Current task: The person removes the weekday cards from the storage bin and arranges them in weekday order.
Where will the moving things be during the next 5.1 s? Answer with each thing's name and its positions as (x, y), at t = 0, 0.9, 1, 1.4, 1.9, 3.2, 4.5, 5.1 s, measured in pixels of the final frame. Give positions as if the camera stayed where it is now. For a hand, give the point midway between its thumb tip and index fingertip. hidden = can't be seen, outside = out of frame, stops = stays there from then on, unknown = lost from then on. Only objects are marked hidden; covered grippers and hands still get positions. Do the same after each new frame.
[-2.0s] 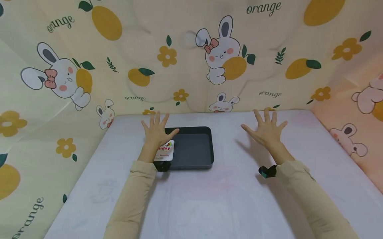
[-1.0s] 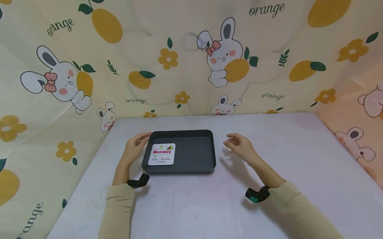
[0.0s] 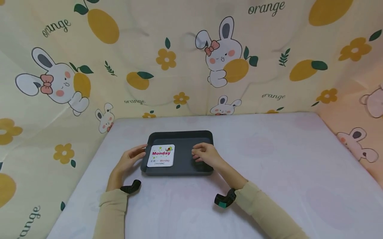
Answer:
Monday card: (161, 155) (161, 155) (161, 155) (163, 156) (163, 156) (164, 155) (174, 156) (181, 152)
right hand: (196, 150) (181, 155) (181, 155) (180, 157) (177, 156) (178, 155) (189, 155) (196, 151)

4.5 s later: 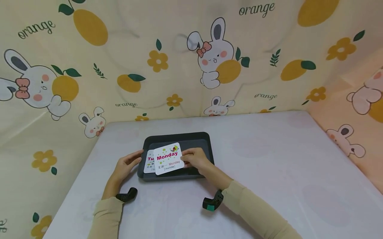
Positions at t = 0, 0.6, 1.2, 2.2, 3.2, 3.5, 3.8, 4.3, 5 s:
Monday card: (168, 159) (176, 154) (188, 145) (211, 131) (227, 131) (227, 133) (225, 134) (224, 137) (223, 137)
right hand: (184, 157) (191, 152) (204, 144) (226, 132) (242, 133) (242, 135) (241, 136) stops

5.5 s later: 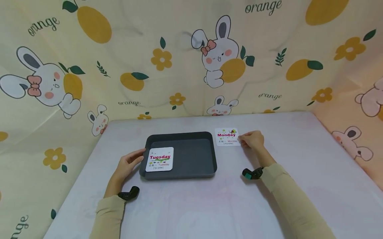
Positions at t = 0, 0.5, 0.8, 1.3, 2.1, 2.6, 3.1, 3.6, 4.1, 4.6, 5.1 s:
right hand: (244, 137) (240, 138) (232, 140) (221, 144) (201, 149) (190, 153) (181, 156) (178, 157) (177, 158) (173, 158) (172, 158)

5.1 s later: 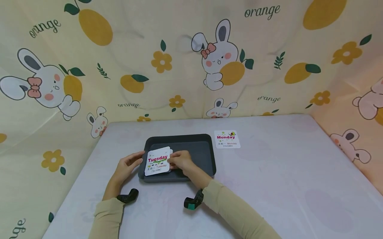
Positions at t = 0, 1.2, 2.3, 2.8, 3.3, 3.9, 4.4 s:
Tuesday card: (157, 161) (169, 157) (191, 149) (205, 141) (215, 135) (227, 134) (236, 133)
right hand: (171, 160) (184, 155) (207, 146) (220, 140) (231, 134) (242, 132) (252, 132)

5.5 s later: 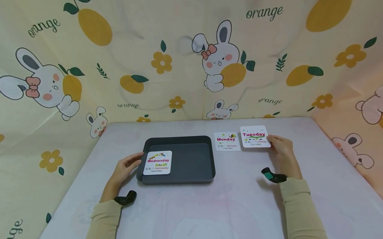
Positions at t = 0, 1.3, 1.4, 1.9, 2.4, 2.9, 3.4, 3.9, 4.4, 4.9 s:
right hand: (268, 136) (272, 139) (273, 140) (271, 140) (255, 145) (237, 150) (218, 154) (200, 158) (186, 163) (177, 162)

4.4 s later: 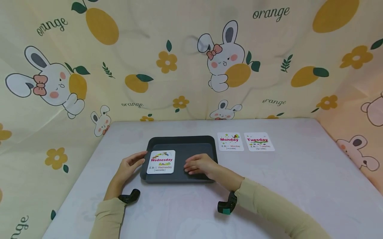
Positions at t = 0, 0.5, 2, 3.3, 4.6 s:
Wednesday card: (162, 162) (162, 162) (161, 161) (171, 160) (183, 157)
right hand: (189, 163) (181, 161) (176, 161) (186, 159) (200, 156)

